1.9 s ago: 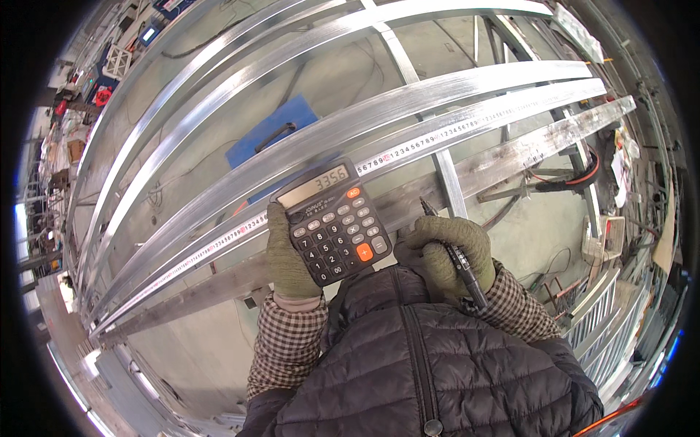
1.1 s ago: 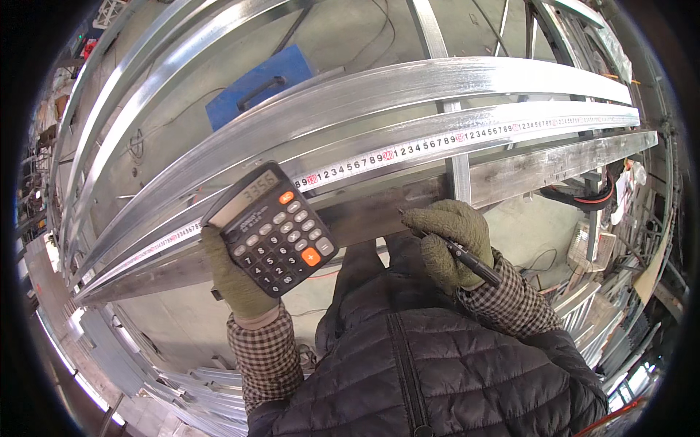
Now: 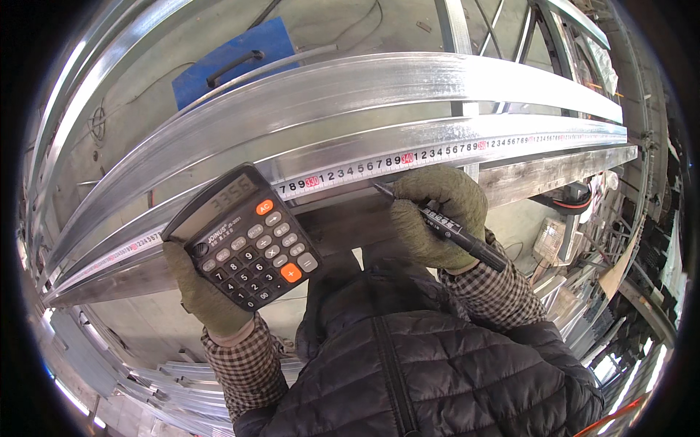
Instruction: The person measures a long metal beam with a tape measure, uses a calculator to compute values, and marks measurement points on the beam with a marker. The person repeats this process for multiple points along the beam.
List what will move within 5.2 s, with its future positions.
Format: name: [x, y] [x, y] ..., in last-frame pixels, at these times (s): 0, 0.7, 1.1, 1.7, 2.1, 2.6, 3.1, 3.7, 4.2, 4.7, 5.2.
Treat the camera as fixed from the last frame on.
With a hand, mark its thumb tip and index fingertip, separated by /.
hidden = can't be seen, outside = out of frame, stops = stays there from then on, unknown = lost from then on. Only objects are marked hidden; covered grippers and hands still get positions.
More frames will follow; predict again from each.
black calculator with orange keys: [243, 237] [243, 240] [244, 241] [245, 238] [314, 261] [387, 275] [384, 240] [310, 211] stops
black marker pen: [442, 225] [443, 225] [442, 226] [460, 223] [451, 321] [495, 344] [521, 281] [525, 227] [523, 199] [522, 198] [530, 193]
left hand: [164, 248]/[195, 201] [164, 256]/[194, 208] [165, 256]/[194, 209] [166, 242]/[198, 196] [216, 256]/[271, 204] [301, 255]/[370, 210] [302, 236]/[352, 191] [212, 229]/[249, 166] [228, 223]/[246, 170] [220, 235]/[241, 179] [218, 230]/[235, 176]
right hand: [394, 205]/[394, 189] [391, 209]/[392, 189] [391, 207]/[392, 187] [408, 204]/[411, 187] [407, 309]/[404, 310] [465, 326]/[472, 323] [493, 270]/[494, 257] [491, 215]/[490, 197] [480, 176]/[493, 166] [481, 175]/[486, 166] [492, 176]/[496, 170]

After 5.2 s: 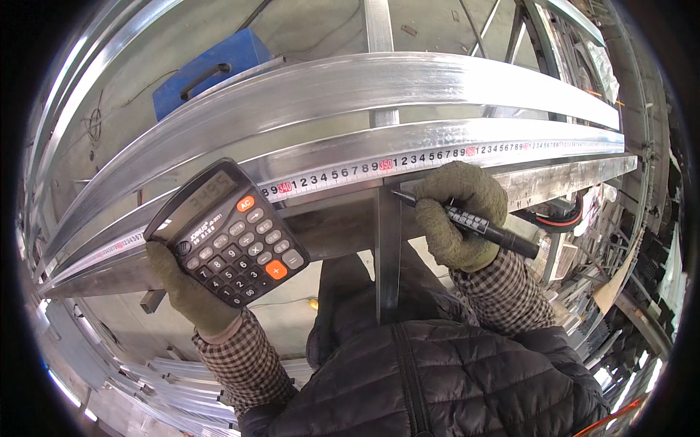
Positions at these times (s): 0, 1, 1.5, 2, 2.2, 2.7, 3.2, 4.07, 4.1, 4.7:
black calculator with orange keys: [229, 233] [413, 258] [385, 209] [335, 193] [326, 195] [316, 202] [315, 205] [373, 203] [386, 200] [535, 185]
black marker pen: [466, 221] [517, 295] [536, 259] [531, 240] [533, 231] [536, 201] [536, 200] [561, 220] [563, 226] [591, 238]
left hand: [145, 251]/[170, 200] [330, 273]/[369, 203] [296, 193]/[347, 152] [239, 194]/[286, 142] [226, 202]/[264, 152] [222, 211]/[241, 163] [220, 220]/[246, 167] [282, 185]/[311, 139] [300, 175]/[325, 134] [537, 153]/[511, 127]
right hand: [414, 200]/[420, 193] [481, 291]/[490, 288] [508, 249]/[512, 233] [506, 228]/[497, 202] [499, 218]/[501, 191] [498, 184]/[504, 168] [496, 183]/[503, 168] [529, 206]/[534, 185] [532, 212]/[538, 187] [570, 235]/[583, 220]

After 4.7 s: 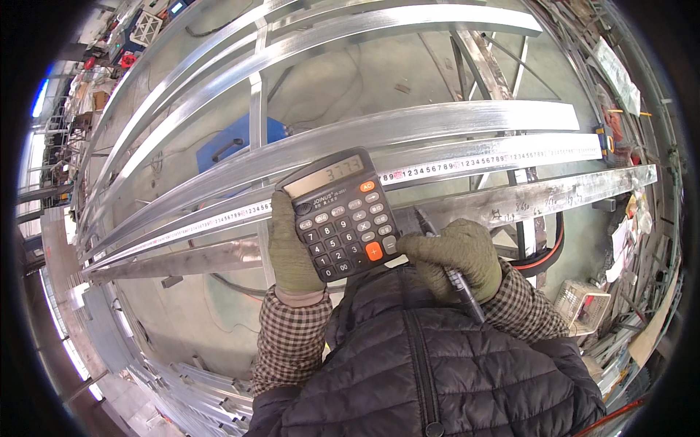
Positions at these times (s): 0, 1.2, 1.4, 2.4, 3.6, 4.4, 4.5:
black calculator with orange keys: [340, 215] [290, 211] [290, 212] [289, 213] [288, 215] [374, 183] [382, 185]
black marker pen: [452, 269] [436, 216] [435, 216] [437, 217] [444, 211] [481, 257] [502, 253]
left hand: [277, 192]/[318, 175] [232, 199]/[257, 183] [229, 203]/[256, 184] [224, 210]/[250, 185] [227, 209]/[253, 188] [308, 154]/[359, 145] [316, 154]/[362, 144]
right hand: [418, 264]/[404, 244] [405, 208]/[405, 192] [402, 209]/[403, 192] [404, 214]/[403, 197] [408, 208]/[409, 197] [444, 242]/[432, 219] [462, 236]/[453, 216]

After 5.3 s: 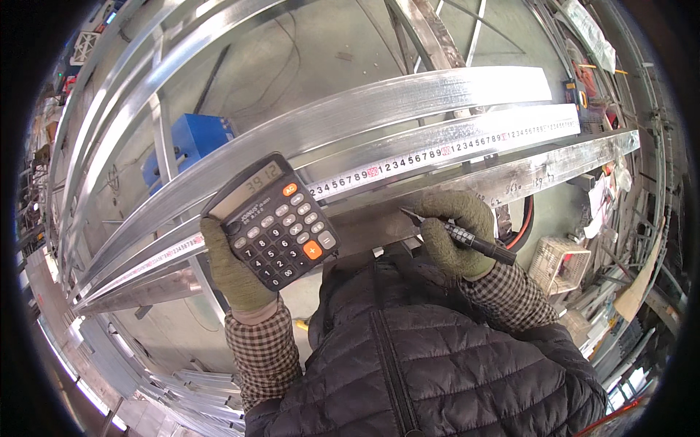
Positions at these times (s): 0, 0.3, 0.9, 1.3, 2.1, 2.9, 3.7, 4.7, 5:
black calculator with orange keys: [271, 223] [272, 224] [272, 227] [272, 230] [271, 231] [271, 229] [348, 182] [338, 195] [336, 197]
black marker pen: [460, 235] [452, 215] [449, 214] [451, 215] [449, 213] [457, 206] [464, 259] [510, 208] [509, 197]
left hand: [202, 223]/[237, 187] [205, 225]/[235, 192] [201, 232]/[229, 200] [198, 235]/[223, 203] [199, 239]/[224, 203] [199, 232]/[227, 200] [260, 159]/[323, 135] [265, 177]/[308, 154] [260, 181]/[297, 155]
right hand: [423, 224]/[415, 209] [413, 198]/[410, 188] [405, 204]/[406, 186] [406, 205]/[405, 187] [408, 199]/[405, 183] [410, 197]/[412, 181] [429, 255]/[420, 222] [478, 194]/[473, 176] [476, 180]/[472, 163]

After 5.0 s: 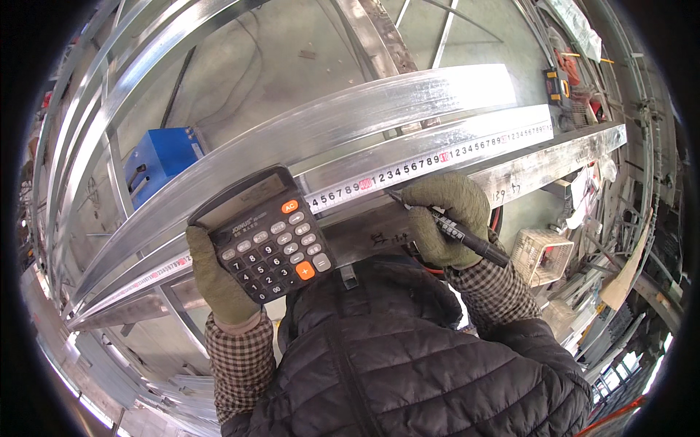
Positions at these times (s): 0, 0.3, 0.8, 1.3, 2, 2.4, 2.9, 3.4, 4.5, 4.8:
black calculator with orange keys: [262, 234] [262, 236] [261, 241] [261, 241] [260, 239] [271, 250] [318, 284] [363, 279] [361, 210] [359, 215]
black marker pen: [450, 228] [463, 220] [473, 217] [471, 217] [484, 215] [475, 285] [408, 360] [461, 355] [546, 228] [537, 191]
left hand: [187, 230]/[224, 194] [185, 234]/[222, 198] [182, 241]/[214, 204] [181, 242]/[210, 203] [181, 237]/[219, 196] [190, 239]/[241, 198] [236, 259]/[315, 234] [296, 255]/[355, 233] [292, 195]/[336, 164] [285, 226]/[314, 178]
right hand: [411, 209]/[404, 191] [423, 199]/[419, 188] [431, 194]/[433, 183] [427, 196]/[426, 184] [445, 198]/[443, 190] [450, 255]/[448, 236] [381, 337]/[375, 335] [437, 333]/[436, 330] [520, 205]/[527, 195] [503, 168]/[511, 160]

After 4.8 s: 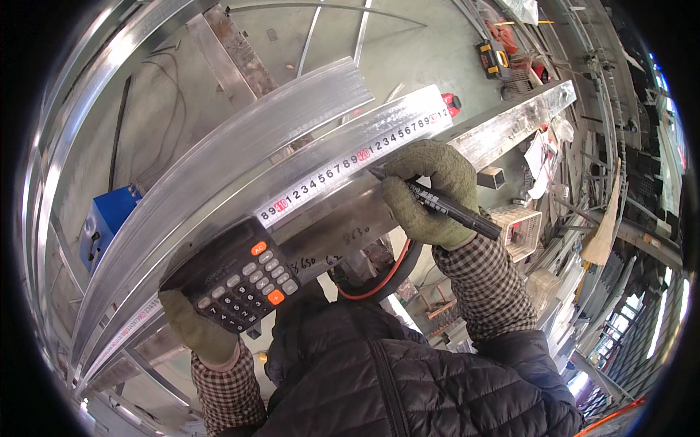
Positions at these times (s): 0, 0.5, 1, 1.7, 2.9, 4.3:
black calculator with orange keys: [233, 275] [232, 288] [232, 288] [231, 272] [388, 331] [473, 371]
black marker pen: [435, 201] [434, 204] [436, 203] [453, 272] [459, 345] [499, 390]
left hand: [167, 302]/[183, 251] [161, 309]/[183, 257] [157, 312]/[180, 258] [158, 281]/[189, 238] [342, 323]/[394, 290] [466, 385]/[483, 350]
right hand: [382, 184]/[389, 172] [381, 199]/[389, 182] [383, 195]/[391, 181] [415, 259]/[417, 256] [445, 328]/[449, 314] [490, 384]/[497, 390]

